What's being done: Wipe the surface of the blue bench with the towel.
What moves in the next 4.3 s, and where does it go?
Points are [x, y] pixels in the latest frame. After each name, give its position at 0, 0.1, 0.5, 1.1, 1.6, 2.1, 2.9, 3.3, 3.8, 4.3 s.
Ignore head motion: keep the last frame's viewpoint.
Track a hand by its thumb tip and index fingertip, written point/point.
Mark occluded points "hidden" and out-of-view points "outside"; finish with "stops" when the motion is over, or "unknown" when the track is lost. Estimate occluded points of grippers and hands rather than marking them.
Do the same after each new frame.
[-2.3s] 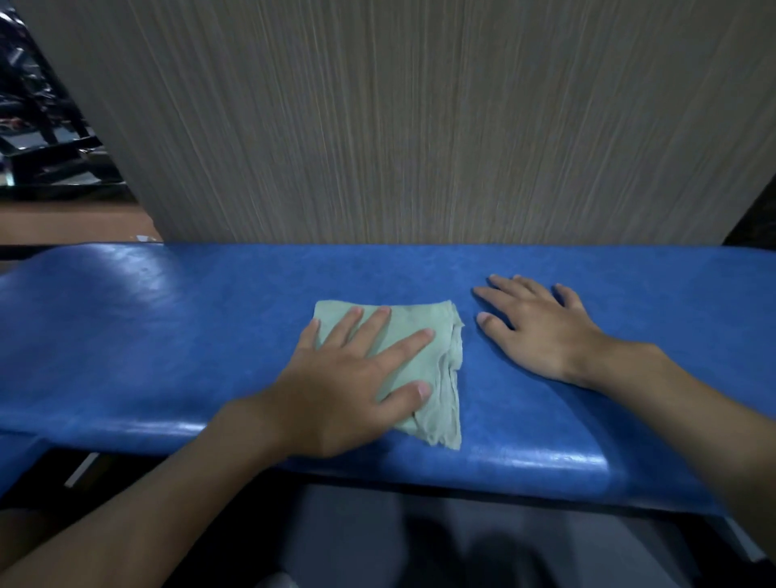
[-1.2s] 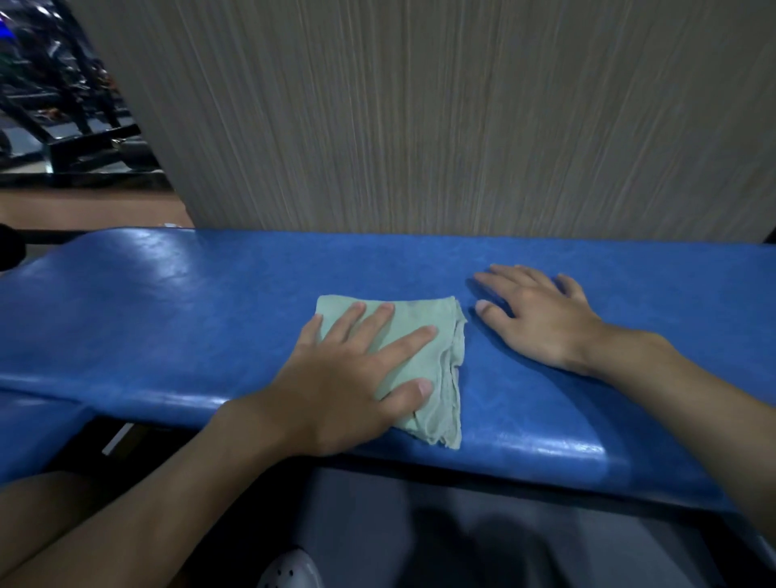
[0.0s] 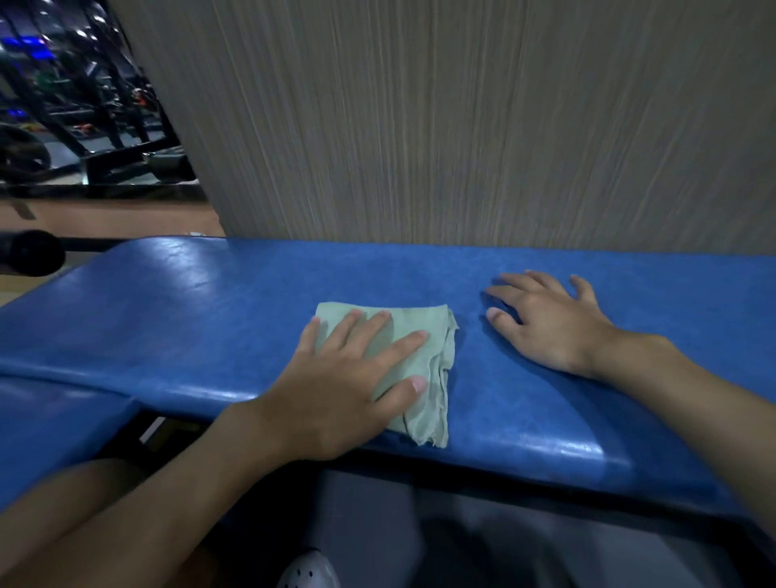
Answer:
light green towel: [375, 367] [375, 362] [395, 264] [361, 356] [376, 292] [379, 269] [365, 285] [369, 264] [325, 362] [361, 259]
left hand: [414, 388]/[424, 323] [422, 385]/[427, 320] [425, 272]/[425, 247] [403, 377]/[413, 317] [410, 302]/[414, 271] [409, 278]/[411, 252] [396, 295]/[401, 265] [399, 271]/[401, 248] [361, 383]/[379, 321] [387, 266]/[391, 244]
right hand: [490, 307]/[485, 287] [481, 309]/[477, 287] [479, 311]/[473, 286] [478, 313]/[473, 289] [457, 308]/[455, 283] [456, 307]/[454, 283] [440, 305]/[438, 280] [440, 305]/[438, 282] [432, 301]/[433, 278] [426, 303]/[427, 278]

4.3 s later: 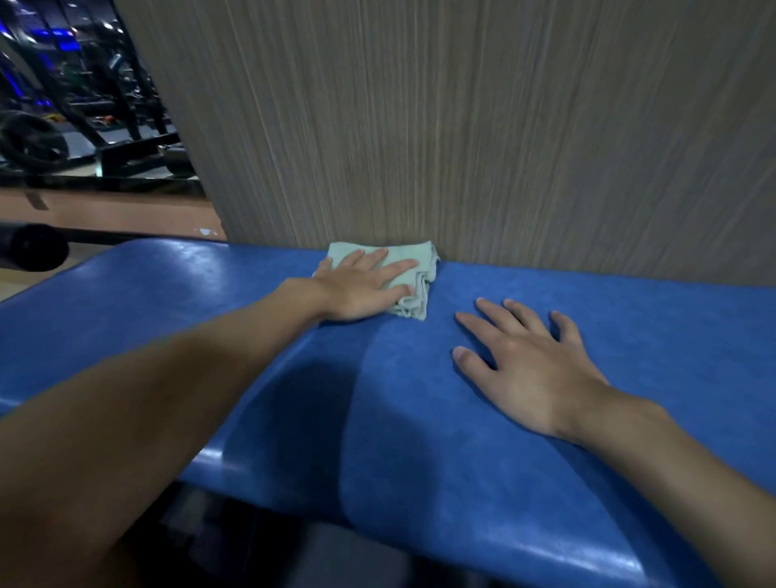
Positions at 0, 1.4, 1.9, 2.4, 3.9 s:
light green towel: [378, 278] [370, 273] [303, 395] [344, 301] [328, 277]
left hand: [409, 287]/[413, 260] [403, 283]/[404, 257] [350, 430]/[372, 351] [376, 314]/[384, 279] [359, 285]/[363, 259]
right hand: [458, 344]/[458, 308] [428, 330]/[428, 299] [429, 330]/[428, 302] [416, 317]/[413, 288] [392, 323]/[396, 294]

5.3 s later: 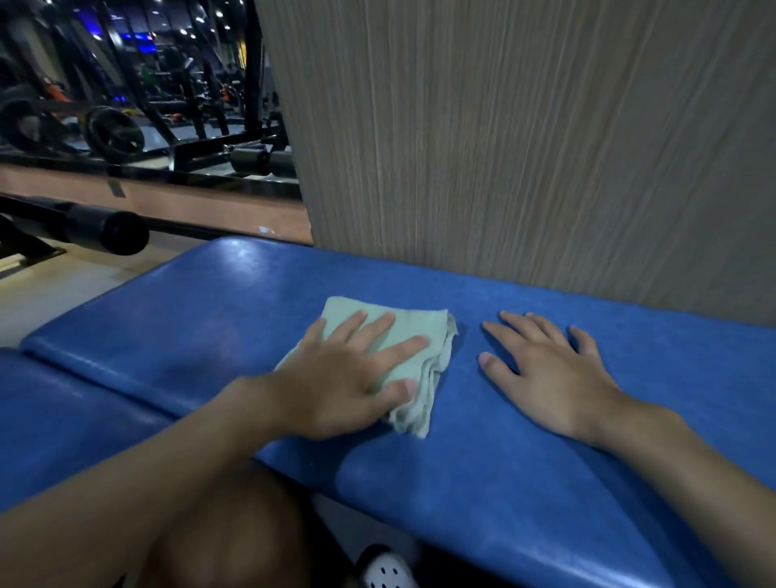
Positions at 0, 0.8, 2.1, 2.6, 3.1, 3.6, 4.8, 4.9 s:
light green towel: [376, 358] [398, 279] [382, 283] [305, 385] [364, 271] [294, 355] [279, 335] [287, 337]
left hand: [411, 384]/[425, 329] [428, 288]/[432, 265] [410, 296]/[416, 269] [341, 417]/[366, 353] [391, 281]/[395, 259] [325, 381]/[348, 330] [297, 322]/[293, 321] [305, 329]/[309, 313]
right hand: [482, 349]/[483, 319] [456, 340]/[456, 310] [445, 334]/[446, 305] [423, 326]/[428, 294] [414, 331]/[416, 300] stops

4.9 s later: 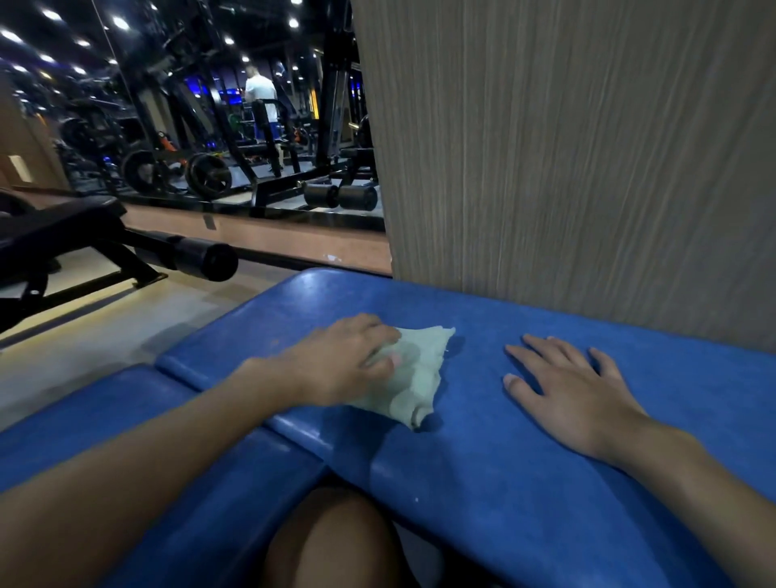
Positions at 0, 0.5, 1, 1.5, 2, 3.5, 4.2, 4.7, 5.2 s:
light green towel: [381, 369] [373, 390] [426, 301] [353, 403] [413, 303] [376, 318] [358, 314] [348, 320] [308, 344]
left hand: [402, 363]/[398, 345] [406, 414]/[419, 364] [457, 310]/[455, 285] [379, 437]/[399, 378] [435, 316]/[438, 290] [399, 334]/[407, 304] [380, 328]/[389, 300] [371, 336]/[380, 307] [332, 362]/[347, 327]
right hand: [508, 371]/[506, 341] [490, 363]/[489, 335] [488, 369]/[484, 335] [480, 363]/[474, 333] [460, 358]/[458, 327] [436, 349]/[439, 322] [406, 347]/[410, 318] [407, 346]/[411, 320] [384, 343]/[391, 318]

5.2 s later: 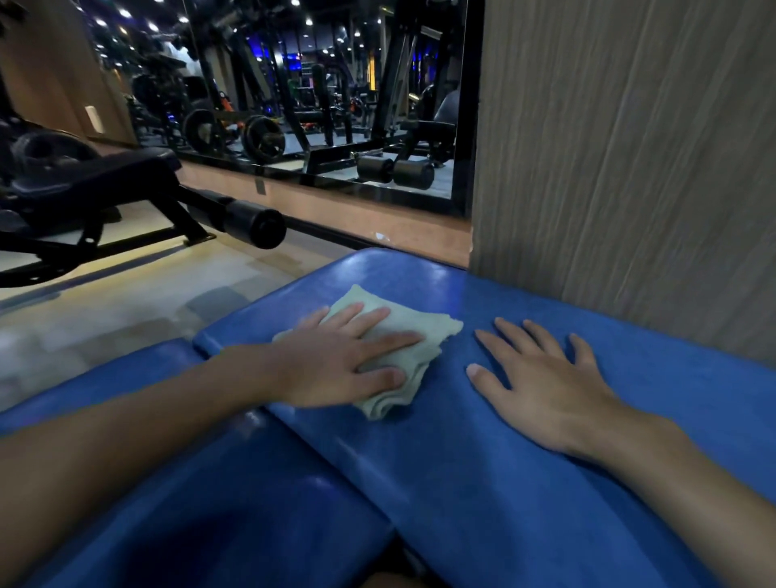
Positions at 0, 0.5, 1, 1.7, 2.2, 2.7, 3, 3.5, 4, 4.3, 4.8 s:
light green towel: [372, 346] [431, 282] [335, 365] [404, 278] [308, 345] [391, 262] [362, 279] [284, 329] [379, 270] [403, 276] [480, 303]
left hand: [401, 374]/[419, 330] [454, 299]/[461, 272] [351, 397]/[381, 346] [425, 293]/[433, 268] [325, 373]/[351, 328] [416, 265]/[417, 247] [384, 287]/[388, 265] [312, 342]/[327, 309] [408, 276]/[404, 256] [434, 284]/[433, 263] [522, 316]/[520, 288]
right hand: [472, 360]/[475, 325] [476, 361]/[478, 321] [469, 356]/[474, 323] [452, 347]/[457, 313] [449, 345]/[454, 311] [450, 341]/[443, 303] [446, 343]/[444, 309] [474, 344]/[476, 316] [479, 350]/[482, 314] [505, 343]/[500, 321] [643, 374]/[636, 341]

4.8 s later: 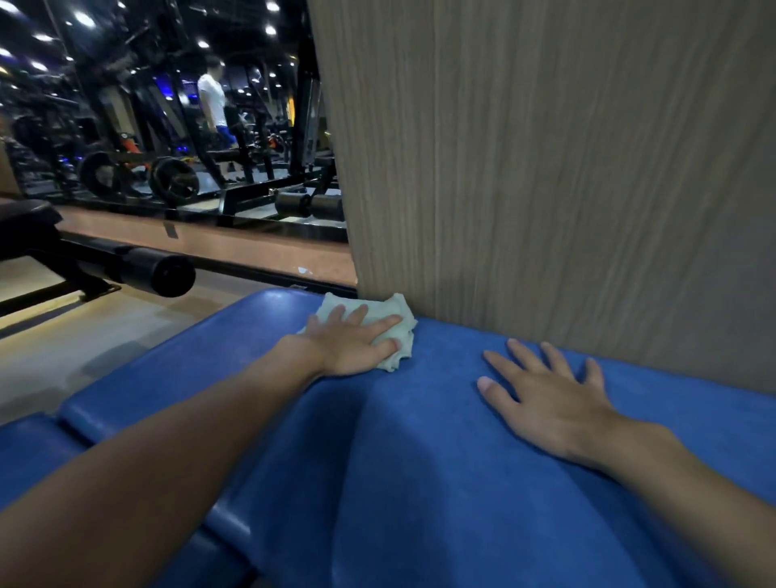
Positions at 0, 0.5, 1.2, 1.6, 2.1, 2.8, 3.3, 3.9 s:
light green towel: [361, 331] [473, 354] [564, 374] [553, 368] [676, 400] outside outside outside
left hand: [396, 339]/[398, 313] [516, 368]/[514, 338] [533, 363]/[519, 336] [492, 378]/[471, 346] [549, 395]/[532, 357] outside outside outside
right hand: [480, 377]/[484, 348] [599, 400]/[593, 366] [631, 374]/[613, 346] [507, 372]/[501, 341] [626, 398]/[607, 361] outside outside outside

